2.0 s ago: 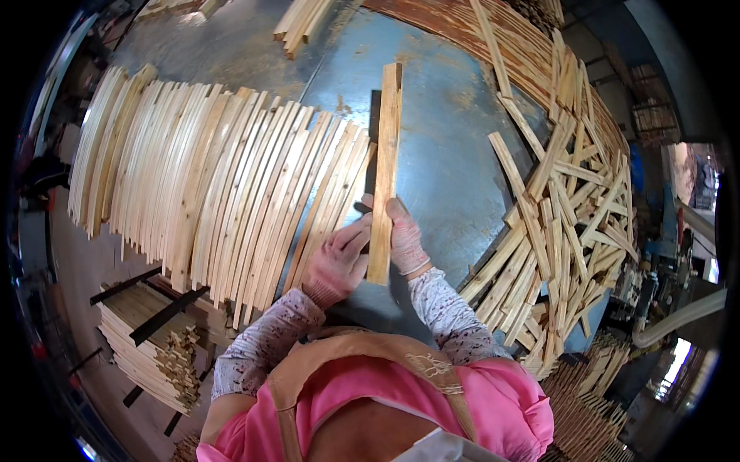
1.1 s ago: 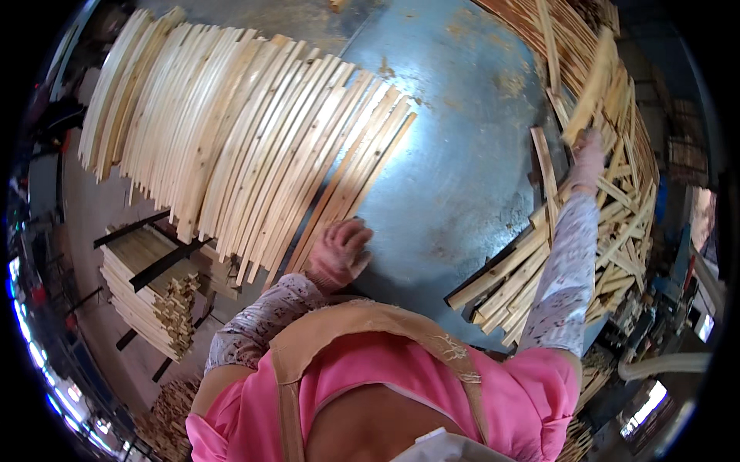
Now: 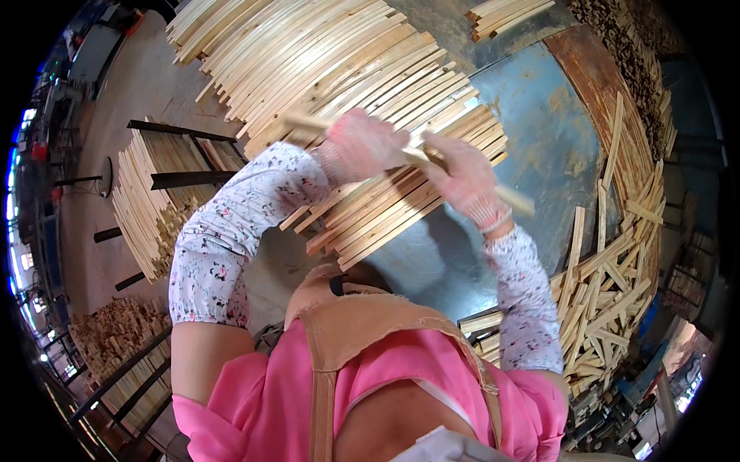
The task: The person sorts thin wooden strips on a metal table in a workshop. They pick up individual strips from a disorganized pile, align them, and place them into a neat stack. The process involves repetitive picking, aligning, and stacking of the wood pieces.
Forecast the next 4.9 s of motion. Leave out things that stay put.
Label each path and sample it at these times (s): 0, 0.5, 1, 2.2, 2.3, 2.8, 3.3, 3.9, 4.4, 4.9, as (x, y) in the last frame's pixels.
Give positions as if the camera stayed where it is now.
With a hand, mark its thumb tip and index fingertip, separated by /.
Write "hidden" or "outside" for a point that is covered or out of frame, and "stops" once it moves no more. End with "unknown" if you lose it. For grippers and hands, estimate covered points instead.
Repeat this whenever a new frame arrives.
wooden strip: (407, 156) (342, 68) (413, 70) (361, 113) (376, 114) (362, 135) stops
wooden strip: (424, 211) (418, 192) (521, 180) hidden hidden hidden hidden hidden hidden hidden
wooden strip: hidden hidden hidden (562, 283) (562, 283) (559, 281) (531, 268) (539, 210) (506, 199) (480, 200)
wooden strip: hidden hidden hidden (613, 284) (613, 284) (613, 284) (620, 280) (554, 260) (528, 250) (488, 249)
wooden strip: hidden hidden hidden (603, 245) (603, 245) (603, 245) (603, 245) (603, 245) (589, 252) (485, 240)
left hand: (394, 167)/(393, 141) (301, 125)/(286, 101) (389, 117)/(371, 124) (313, 151)/(314, 113) (329, 155)/(331, 114) (508, 295)/(508, 280) (515, 293)/(511, 287) (520, 262)/(516, 244) (499, 242)/(489, 233) (426, 245)/(418, 231)
right hand: (427, 160)/(429, 131) (416, 190)/(441, 179) (483, 201)/(481, 198) (475, 277)/(492, 273) (510, 311)/(529, 311) (536, 324)/(554, 319) (586, 266)/(581, 265) (509, 287)/(516, 277) (571, 253)/(585, 254) (445, 266)/(467, 246)

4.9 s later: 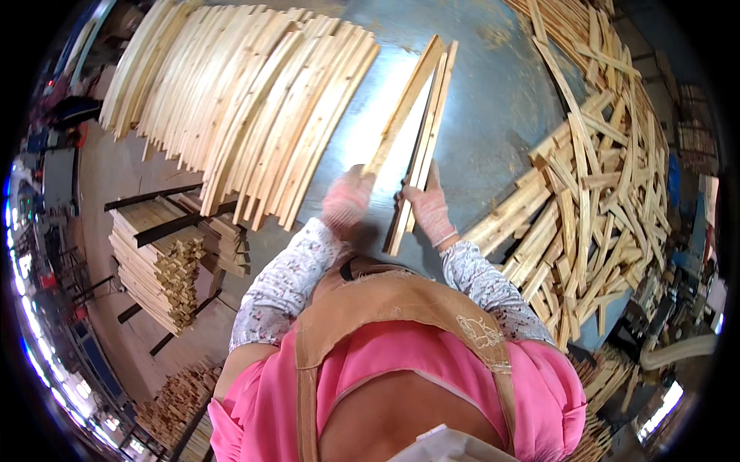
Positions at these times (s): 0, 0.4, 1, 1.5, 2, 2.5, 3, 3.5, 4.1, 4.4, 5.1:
wooden strip: (419, 144) (331, 135) hidden hidden hidden hidden hidden hidden hidden hidden hidden
wooden strip: (427, 144) (341, 139) hidden hidden hidden hidden hidden hidden hidden hidden hidden
wooden strip: hidden hidden (560, 240) (502, 248) (464, 175) (404, 125) (395, 155) (380, 113) (350, 127) hidden hidden
wooden strip: hidden hidden (566, 299) (518, 299) (517, 192) (435, 165) (405, 149) (413, 151) hidden hidden hidden
wooden strip: hidden hidden hidden hidden hidden hidden hidden hidden (566, 207) (566, 207) (478, 233)
left hand: (369, 176)/(361, 169) (242, 163)/(224, 138) (399, 154)/(397, 115) (501, 256)/(502, 244) (480, 158)/(479, 159) (396, 189)/(383, 169) (389, 171)/(370, 154) (373, 185)/(358, 166) (340, 197)/(327, 163) (424, 195)/(426, 162) (480, 194)/(492, 198)
right hand: (401, 190)/(420, 163) (310, 203)/(335, 178) (553, 293)/(578, 286) (526, 314)/(532, 299) (539, 156)/(505, 162) (433, 127)/(437, 129) (384, 125)/(414, 100) (407, 121)/(414, 118) (517, 180)/(536, 164) (567, 246)/(589, 227) (533, 255)/(524, 240)

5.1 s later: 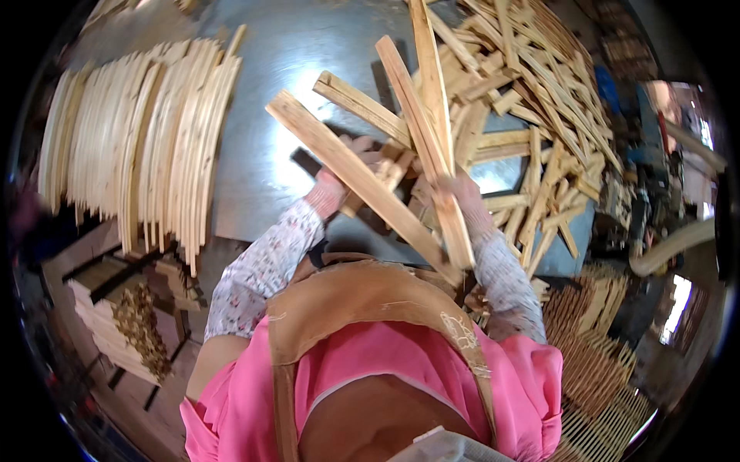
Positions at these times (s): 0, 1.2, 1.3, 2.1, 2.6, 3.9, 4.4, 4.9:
wooden strip: (361, 185) (221, 148) (221, 148) hidden hidden hidden hidden hidden
wooden strip: (424, 150) (315, 120) (304, 109) (226, 141) hidden hidden hidden hidden
wooden strip: (434, 98) (373, 6) outside hidden hidden hidden hidden hidden
wooden strip: hidden (367, 136) (367, 136) (288, 129) (260, 146) hidden hidden hidden
wooden strip: hidden hidden hidden hidden hidden (397, 21) (301, 67) (304, 44)
wooden strip: hidden hidden hidden hidden hidden outside (425, 2) (310, 39)
left hand: (340, 143)/(365, 146) (320, 138)/(333, 144) (302, 123)/(314, 134) (223, 184)/(216, 172) (144, 215)/(120, 198) (415, 44)/(416, 46) (294, 77)/(307, 89) (302, 49)/(318, 56)
right hand: (430, 186)/(420, 176) (380, 7)/(379, 17) outside (310, 94)/(304, 102) (290, 201)/(304, 192) (454, 36)/(454, 35) (434, 38)/(419, 54) outside

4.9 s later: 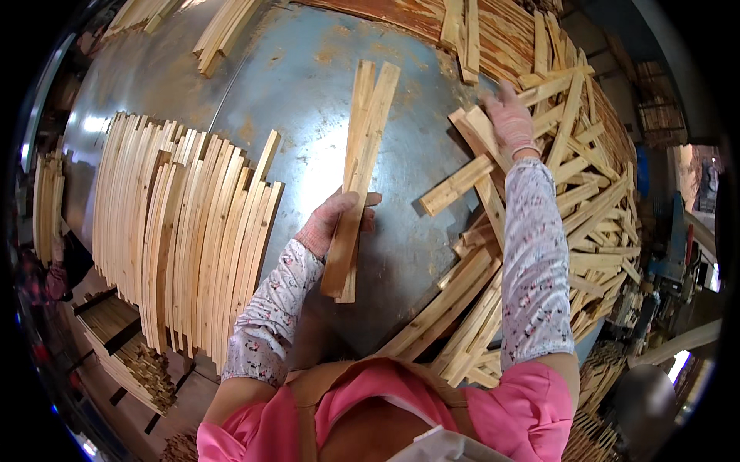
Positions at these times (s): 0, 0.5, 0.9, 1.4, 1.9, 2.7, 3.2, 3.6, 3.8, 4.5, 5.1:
wooden strip: (353, 173) (345, 164) (340, 179) (329, 257) (245, 280) (157, 256) hidden hidden hidden hidden hidden
wooden strip: (362, 179) (360, 169) (355, 185) (345, 254) (258, 301) hidden hidden hidden hidden hidden hidden
wooden strip: (546, 89) (546, 89) (512, 107) (352, 266) (262, 296) hidden hidden hidden hidden hidden hidden
wooden strip: hidden hidden hidden (473, 272) (473, 272) (337, 150) (310, 141) (300, 115) (340, 114) (277, 256) (213, 233)
wooden strip: hidden hidden hidden hidden hidden hidden (260, 345) (260, 345) (260, 345) (260, 345) (340, 95)
left hand: (350, 192)/(367, 186) (350, 196)/(360, 188) (350, 201)/(359, 195) (339, 266)/(343, 252) (243, 283)/(258, 285) (172, 296)/(158, 280) (303, 353)/(293, 328) (308, 350)/(300, 328) (324, 364)/(320, 344) (287, 343)/(264, 323) (199, 303)/(188, 303)
right hand: (486, 96)/(494, 83) (498, 123)/(511, 106) (494, 117)/(493, 119) (334, 312)/(353, 280) (277, 325)/(282, 324) (336, 206)/(324, 168) (400, 271)/(408, 247) (320, 176)/(337, 144) (380, 179)/(394, 157) (277, 320)/(273, 309) (357, 133)/(370, 103)

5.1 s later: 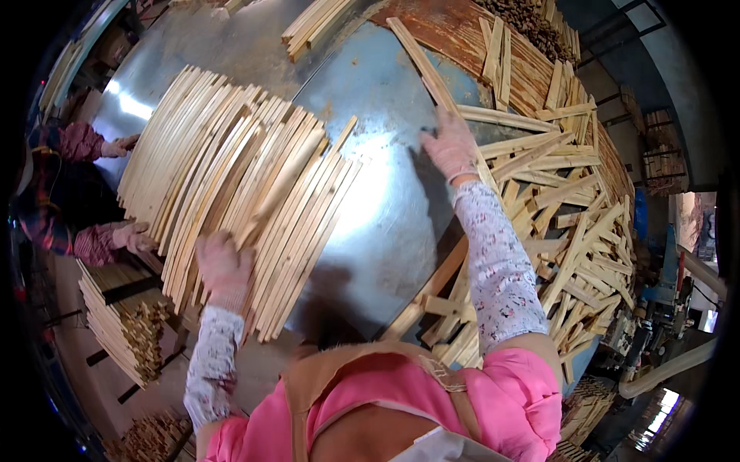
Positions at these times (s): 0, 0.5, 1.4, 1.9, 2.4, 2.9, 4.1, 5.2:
wooden strip: (439, 92) (413, 123) hidden hidden hidden hidden hidden hidden
wooden strip: hidden hidden (359, 247) (335, 243) hidden hidden hidden hidden
wooden strip: hidden hidden (433, 202) (459, 193) (406, 231) (404, 275) (340, 254) hidden
wooden strip: hidden hidden (445, 243) (472, 246) (411, 279) (409, 287) (348, 257) hidden
wooden strip: hidden hidden (443, 253) (443, 253) (443, 253) (468, 223) (427, 253) (356, 220)
left hand: (247, 247)/(234, 246) (326, 216)/(310, 193) (314, 282)/(299, 258) (421, 265)/(424, 214) (351, 345)/(357, 307) (369, 326)/(387, 315) (305, 327)/(287, 300) (309, 272)/(291, 261)
right hand: (423, 132)/(435, 112) (430, 196)/(423, 183) (337, 284)/(346, 271) (380, 304)/(382, 299) (441, 304)/(444, 296) (477, 277)/(489, 259) (418, 295)/(427, 284) (423, 258)/(446, 235)

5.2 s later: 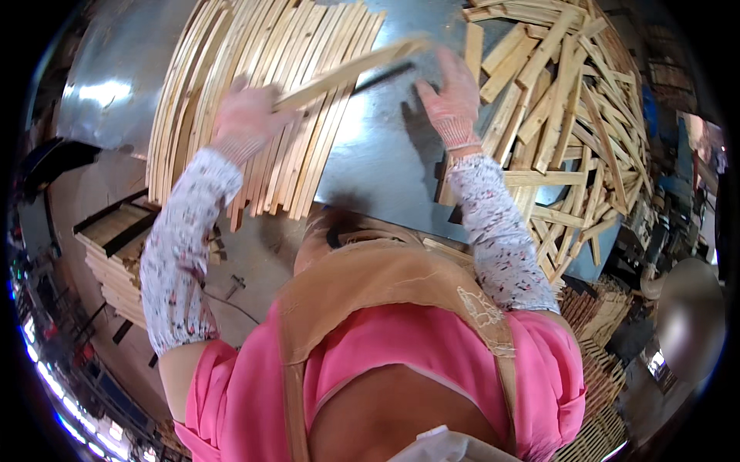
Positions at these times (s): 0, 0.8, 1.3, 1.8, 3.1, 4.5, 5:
wooden strip: hidden hidden hidden hidden hidden (501, 59) (309, 62)
wooden strip: hidden hidden hidden hidden hidden (553, 56) (350, 112)
left hand: (293, 109)/(274, 108) (260, 199)/(254, 211) (278, 216)/(278, 221) (190, 203)/(190, 208) (232, 128)/(226, 89) (464, 96)/(454, 73) (268, 165)/(238, 148)
right hand: (421, 77)/(441, 46) (349, 99)/(370, 68) (333, 13)/(342, 3) (264, 3)/outside (229, 111)/(231, 105) (536, 80)/(538, 77) (329, 202)/(341, 159)

